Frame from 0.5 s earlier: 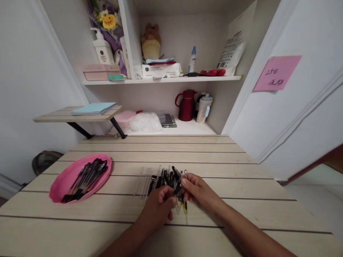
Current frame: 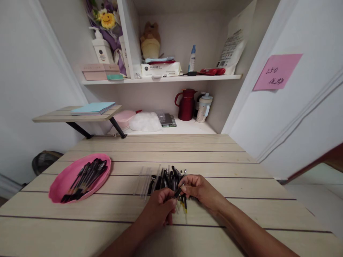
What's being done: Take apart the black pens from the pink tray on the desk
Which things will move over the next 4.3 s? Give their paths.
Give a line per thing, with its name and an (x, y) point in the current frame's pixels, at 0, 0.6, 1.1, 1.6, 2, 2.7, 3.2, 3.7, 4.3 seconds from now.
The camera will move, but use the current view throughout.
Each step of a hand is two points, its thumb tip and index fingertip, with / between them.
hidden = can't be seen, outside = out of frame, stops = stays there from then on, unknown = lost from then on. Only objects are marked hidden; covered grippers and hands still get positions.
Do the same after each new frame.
black pen with clear barrel: (171, 199) (165, 209) (164, 208) (164, 208) (167, 205) (165, 207) (168, 210) (175, 199) (168, 191)
black ink refill: hidden hidden hidden hidden (181, 185) (192, 193) (196, 197) stops
left hand: (177, 201)/(177, 202) (172, 197)/(178, 208) (170, 197)/(175, 204) (171, 198)/(174, 203) (175, 199)/(177, 203) (174, 199)/(172, 199) (177, 200)/(172, 199) (182, 203)/(174, 198) (170, 190)/(172, 198)
right hand: (181, 189)/(181, 189) (189, 181)/(188, 180) (194, 169)/(197, 171) (192, 178)/(193, 185) (186, 176)/(185, 182) (187, 176)/(190, 180) (195, 169)/(196, 176) (182, 183)/(184, 186) (193, 172)/(194, 175)

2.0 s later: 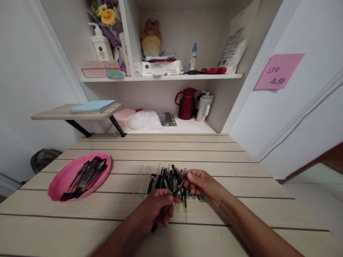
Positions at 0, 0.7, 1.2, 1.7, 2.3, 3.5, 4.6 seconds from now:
black pen with clear barrel: (167, 204) (165, 206) (168, 209) (175, 197) (168, 190) (171, 191) (154, 182)
black ink refill: (182, 184) (192, 192) (196, 196) (196, 196) (196, 196) hidden hidden
left hand: (175, 197)/(177, 202) (174, 198)/(172, 198) (177, 199)/(172, 198) (182, 202)/(173, 197) (170, 189)/(172, 197) (170, 191)/(171, 210) (150, 198)/(152, 197)
right hand: (186, 175)/(185, 181) (187, 175)/(190, 179) (194, 168)/(196, 175) (182, 182)/(184, 185) (193, 171)/(194, 174) (187, 174)/(187, 177) (156, 164)/(158, 166)

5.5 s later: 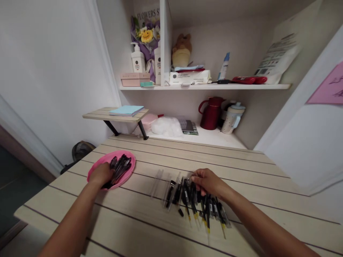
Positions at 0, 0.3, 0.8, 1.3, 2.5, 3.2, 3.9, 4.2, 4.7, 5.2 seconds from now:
black pen with clear barrel: (110, 171) (119, 159) (171, 200) (169, 197) (172, 198) (169, 198) (164, 207) (155, 197) (152, 193) (151, 192)
black pen cap: hidden (123, 149) (200, 158) hidden hidden hidden hidden hidden hidden hidden
black ink refill: hidden hidden hidden hidden hidden hidden (186, 170) (181, 183) hidden hidden
left hand: (114, 171)/(111, 171) (124, 159)/(123, 161) (178, 188)/(181, 199) (177, 192)/(174, 194) (177, 188)/(181, 194) (175, 183)/(180, 193) (172, 193)/(180, 203) (161, 184)/(163, 187) (156, 180)/(159, 179) (156, 181)/(155, 183)
right hand: (191, 180)/(193, 183) (192, 175)/(194, 181) (201, 154)/(197, 158) (183, 182)/(184, 181) (181, 174)/(182, 177) (178, 175)/(179, 180) (193, 151)/(193, 153) (178, 163)/(179, 167) (163, 180)/(164, 182) (169, 175)/(171, 176)

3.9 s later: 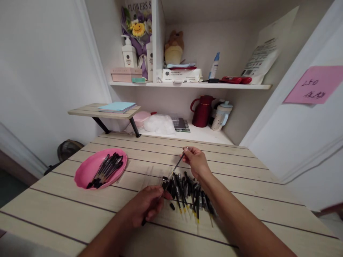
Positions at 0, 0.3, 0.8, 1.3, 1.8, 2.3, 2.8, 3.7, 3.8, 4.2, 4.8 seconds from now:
black pen with clear barrel: (155, 203) (146, 194) (143, 190) (142, 189) (146, 191) (148, 188) (151, 180) (153, 172) (154, 172) (153, 171) (150, 178)
black ink refill: (177, 166) (173, 179) hidden hidden hidden hidden hidden hidden hidden hidden hidden
left hand: (163, 189)/(170, 198) (153, 181)/(155, 184) (148, 177)/(151, 176) (148, 178)/(146, 180) (156, 183)/(154, 184) (153, 181)/(152, 179) (151, 176)/(149, 175) (156, 168)/(152, 170) (155, 167)/(152, 169) (154, 164)/(149, 167) (154, 171)/(151, 174)
right hand: (184, 148)/(184, 150) (170, 160)/(171, 164) (155, 176)/(156, 179) (161, 172)/(163, 172) (151, 176)/(154, 178) (163, 180)/(160, 177) (155, 193)/(157, 199) (159, 190)/(161, 191) (159, 188)/(159, 195) (159, 187)/(161, 193) (170, 195)/(171, 198)

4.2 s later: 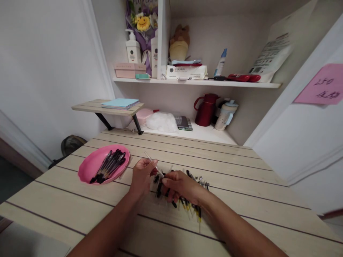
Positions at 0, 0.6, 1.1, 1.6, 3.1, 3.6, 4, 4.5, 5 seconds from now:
black pen with clear barrel: (155, 168) (152, 175) (153, 178) hidden hidden hidden hidden hidden hidden
black pen with clear barrel: hidden hidden hidden hidden (167, 182) (163, 186) (165, 188) (169, 189) (168, 196)
left hand: (157, 161)/(152, 164) (157, 168)/(153, 171) (156, 175)/(155, 171) (147, 169)/(142, 163) (166, 188)/(166, 189) (164, 190)/(165, 187) (169, 188)/(169, 189) (176, 188)/(176, 190) (176, 187)/(177, 192)
right hand: (162, 184)/(164, 190) (173, 193)/(174, 195) (176, 206)/(174, 200) (177, 210)/(176, 208) (178, 162)/(176, 169) (175, 184)/(179, 186) (181, 169)/(183, 180) (177, 173)/(182, 180) (180, 180)/(179, 178)

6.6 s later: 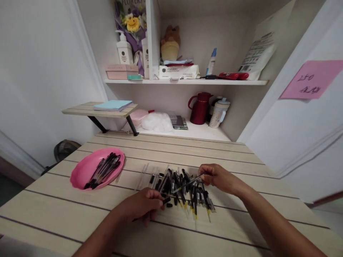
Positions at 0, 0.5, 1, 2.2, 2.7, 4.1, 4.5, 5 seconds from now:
black pen with clear barrel: (153, 209) (157, 196) (162, 196) (162, 188) (167, 182) (170, 181) (167, 179) (159, 187)
black ink refill: (185, 186) (181, 196) (182, 198) (174, 212) stops
left hand: (163, 204)/(163, 209) (167, 190)/(167, 193) (170, 212)/(170, 211) (165, 187)/(168, 190) (169, 178)/(167, 178) (171, 175)/(164, 176) (170, 175)/(163, 176) (164, 177)/(159, 177)
right hand: (202, 178)/(202, 180) (192, 192)/(193, 193) (193, 192)/(192, 193) (189, 190)/(188, 188) (168, 201)/(171, 211) (174, 205)/(181, 206) (178, 200)/(181, 205) (186, 199)/(186, 202)

